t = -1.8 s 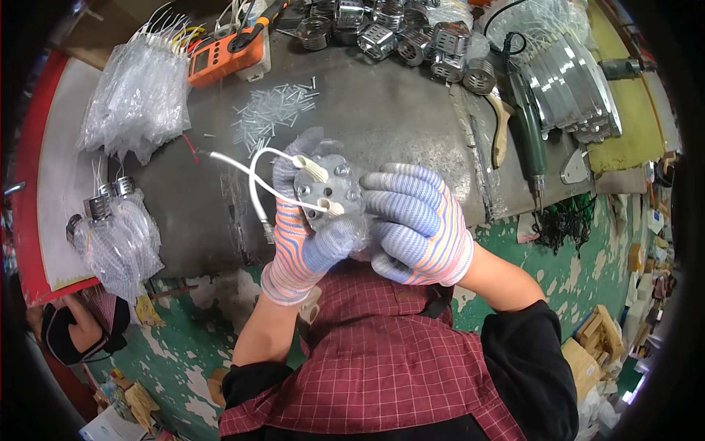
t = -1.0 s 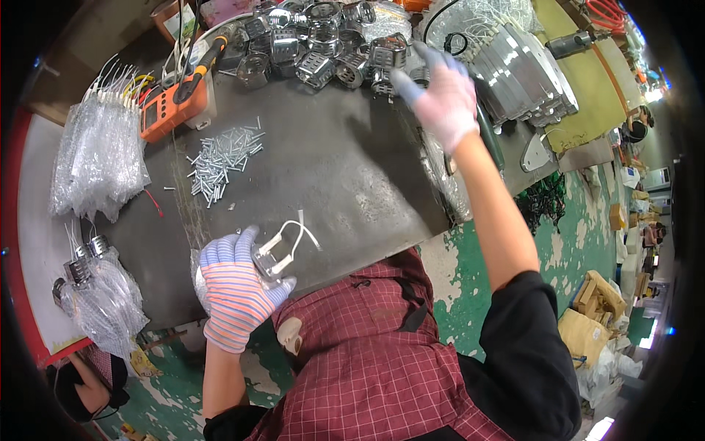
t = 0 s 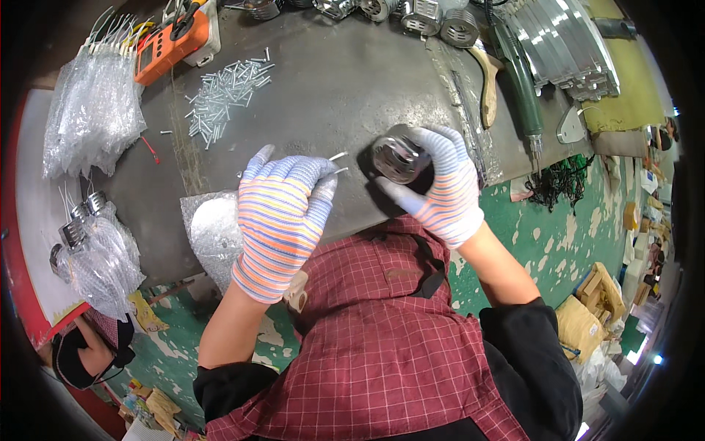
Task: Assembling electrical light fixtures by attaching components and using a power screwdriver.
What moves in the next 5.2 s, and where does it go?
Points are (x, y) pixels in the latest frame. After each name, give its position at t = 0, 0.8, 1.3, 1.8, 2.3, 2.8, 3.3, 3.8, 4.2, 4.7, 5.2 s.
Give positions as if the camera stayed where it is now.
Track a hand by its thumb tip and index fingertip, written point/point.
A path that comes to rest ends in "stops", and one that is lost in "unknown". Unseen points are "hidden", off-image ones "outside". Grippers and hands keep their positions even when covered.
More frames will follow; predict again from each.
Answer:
bubble-wrapped round lamp panel with white wires: (218, 232) (217, 234) (219, 236) (218, 235) (209, 233) (207, 235) (206, 235) (201, 240) (203, 231) (201, 226) (201, 226)
slotted chrome lamp housing: (400, 155) (365, 167) (363, 171) (349, 173) (330, 179) (334, 180) (306, 189) (279, 203) (287, 202) (279, 209) (282, 207)
left hand: (327, 182)/(329, 166) (326, 180)/(327, 174) (332, 181)/(333, 170) (330, 192)/(326, 175) (309, 206)/(302, 179) (309, 199)/(304, 189) (293, 231)/(261, 193) (310, 232)/(258, 172) (307, 229)/(280, 170) (304, 235)/(276, 180) (301, 226)/(282, 176)
right hand: (387, 182)/(411, 131) (376, 199)/(378, 126) (377, 198)/(363, 130) (365, 202)/(346, 135) (354, 199)/(327, 147) (359, 201)/(333, 147) (336, 201)/(301, 156) (308, 217)/(279, 163) (327, 209)/(299, 172) (313, 205)/(307, 197) (321, 209)/(318, 199)

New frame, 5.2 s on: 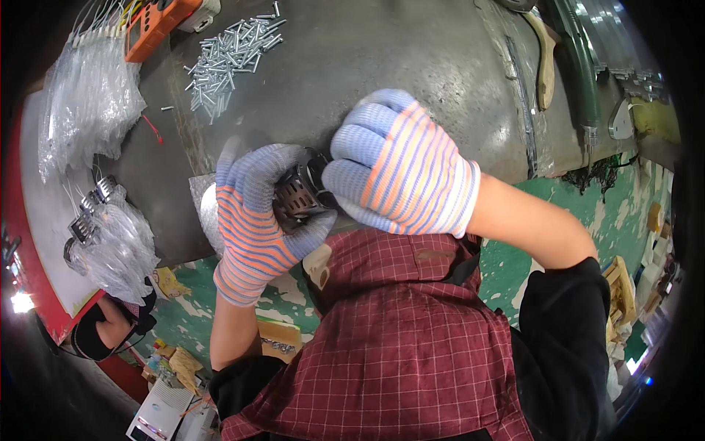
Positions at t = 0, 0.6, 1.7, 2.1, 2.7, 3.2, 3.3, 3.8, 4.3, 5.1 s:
bubble-wrapped round lamp panel with white wires: (209, 213) (210, 215) (244, 223) (245, 240) (332, 216) (371, 141) (368, 145) (376, 113) (397, 122) (383, 157)
slotted chrome lamp housing: (300, 194) (308, 187) (303, 186) (305, 188) (220, 166) (288, 184) (289, 189) (301, 187) (307, 216) (304, 198)
left hand: (324, 209)/(299, 156) (321, 212)/(299, 152) (281, 238)/(240, 165) (286, 208)/(306, 141) (260, 185)/(209, 149) (303, 216)/(251, 159) (324, 214)/(290, 147) (325, 207)/(308, 149) (327, 225)/(311, 170) (349, 226)/(309, 166)
right hand: (347, 195)/(343, 183) (342, 168)/(343, 142) (374, 194)/(367, 155) (338, 201)/(328, 168) (372, 259)/(398, 162) (401, 88)/(395, 54) (392, 97)/(390, 63) (335, 177)/(339, 150) (332, 220)/(266, 157) (303, 54)/(294, 40)

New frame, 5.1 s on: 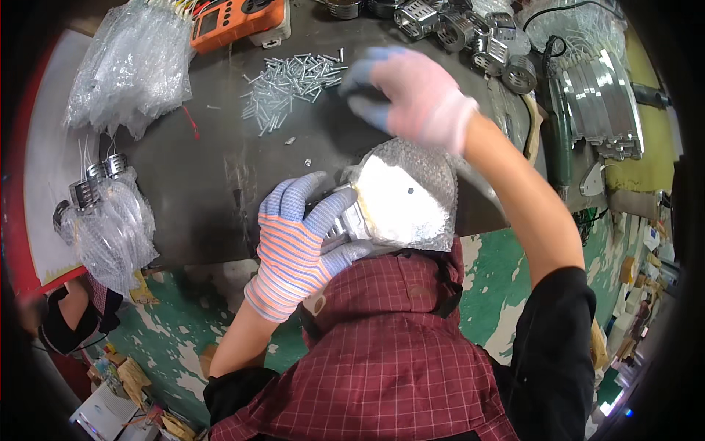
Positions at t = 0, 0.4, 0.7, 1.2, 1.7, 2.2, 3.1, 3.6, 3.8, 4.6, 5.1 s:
bubble-wrapped round lamp panel with white wires: (405, 196) (403, 195) (404, 194) (409, 171) (405, 171) (405, 174) (408, 164) (409, 165) (401, 188) stops
green electric screwdriver: (559, 138) (559, 138) (559, 138) (559, 138) (559, 138) (559, 138) (559, 138) (559, 138) (559, 138) (542, 195) (481, 187)
small silver screw: hidden hidden (356, 75) (356, 229) hidden hidden hidden hidden hidden hidden (351, 220)
left hand: (366, 251)/(346, 193) (364, 250)/(347, 191) (363, 250)/(348, 189) (352, 257)/(332, 190) (349, 247)/(331, 191) (352, 249)/(335, 193) (351, 248)/(328, 192) (352, 249)/(330, 191) (353, 245)/(330, 189) (351, 246)/(330, 191) (345, 248)/(327, 192)
right hand: (359, 101)/(353, 86) (351, 95)/(343, 85) (359, 82)/(361, 68) (370, 238)/(370, 217) (363, 233)/(358, 213) (369, 234)/(369, 214) (364, 207)/(363, 189) (367, 221)/(362, 199) (472, 152)/(481, 128) (604, 171)/(581, 141) (537, 158)/(520, 149)

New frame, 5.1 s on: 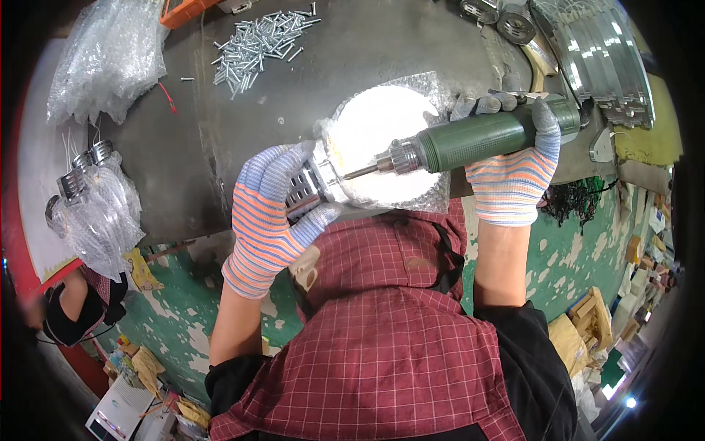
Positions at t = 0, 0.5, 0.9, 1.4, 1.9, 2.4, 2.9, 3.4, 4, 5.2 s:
bubble-wrapped round lamp panel with white wires: (386, 141) (386, 141) (387, 139) (387, 141) (387, 146) (386, 147) (385, 145) (385, 145) (389, 143) (387, 118)
slotted chrome lamp housing: (303, 191) (303, 190) (305, 190) (304, 191) (305, 190) (305, 191) (306, 193) (305, 194) (310, 194) (326, 181)
green electric screwdriver: (479, 138) (470, 134) (466, 133) (462, 134) (468, 120) (462, 115) (460, 114) (451, 112) (562, 94) (566, 82)
left hand: (330, 212)/(305, 152) (332, 212)/(305, 153) (336, 213)/(307, 152) (338, 212)/(309, 152) (336, 210)/(310, 152) (336, 212)/(310, 151) (337, 213)/(312, 150) (335, 212)/(312, 150) (321, 208)/(324, 156) (339, 198)/(340, 150)
right hand: (541, 105)/(522, 96) (528, 99)/(513, 91) (510, 97)/(501, 90) (506, 97)/(498, 91) (516, 87)/(501, 72) (506, 77)/(490, 68) (499, 76)/(484, 67) (487, 70)/(480, 67) (557, 75)/(553, 62) (377, 188)/(383, 163)

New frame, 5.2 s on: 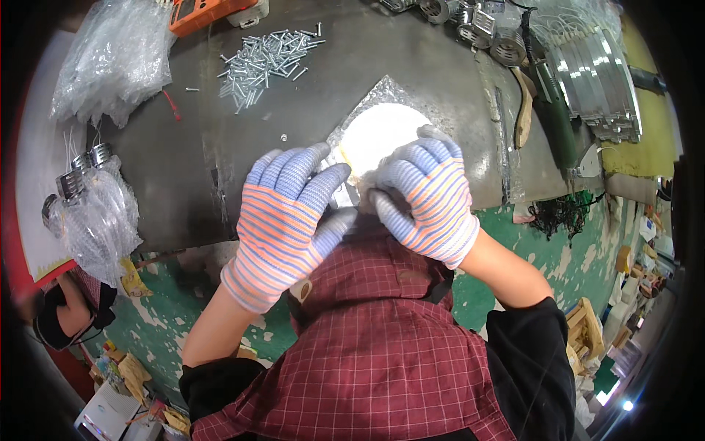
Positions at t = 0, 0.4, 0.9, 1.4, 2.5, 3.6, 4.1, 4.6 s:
bubble-wrapped round lamp panel with white wires: (386, 141) (392, 138) (387, 160) (402, 144) (385, 146) (390, 141) stops
slotted chrome lamp housing: (327, 198) (315, 188) (305, 193) (307, 190) (313, 201) stops
left hand: (338, 215)/(341, 170) (382, 237)/(378, 181) (432, 218)/(446, 190) (359, 262)/(359, 241) (340, 220)/(320, 159) stops
right hand: (373, 207)/(380, 183) (400, 204)/(404, 186) (321, 81)/(316, 68) (354, 189)/(354, 169) (342, 167)/(342, 148) (361, 184)/(346, 160) (363, 181)/(358, 165) (359, 203)/(345, 173)

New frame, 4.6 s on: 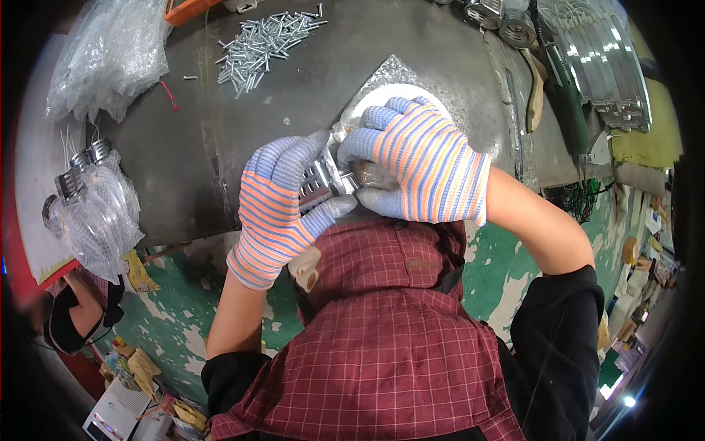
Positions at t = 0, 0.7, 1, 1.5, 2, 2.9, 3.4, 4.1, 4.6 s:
bubble-wrapped round lamp panel with white wires: (394, 121) (396, 121) (396, 123) (394, 124) (396, 124) (396, 127) (395, 128) (404, 140) (413, 137)
green electric screwdriver: (565, 97) (565, 97) (565, 97) (565, 97) (565, 97) (565, 97) (565, 97) (565, 97) (595, 128)
left hand: (347, 205)/(322, 140) (347, 205)/(321, 142) (345, 203)/(322, 141) (347, 205)/(322, 142) (346, 204)/(320, 141) (347, 205)/(320, 141) (346, 207)/(320, 142) (339, 207)/(307, 145) (349, 200)/(323, 137)
right hand: (366, 187)/(351, 156) (371, 188)/(365, 154) (382, 194)/(383, 167) (374, 200)/(374, 170) (374, 177)/(378, 158) (357, 158)/(354, 144) (377, 179)/(368, 163) (516, 117)/(524, 89) (595, 108)/(584, 96)

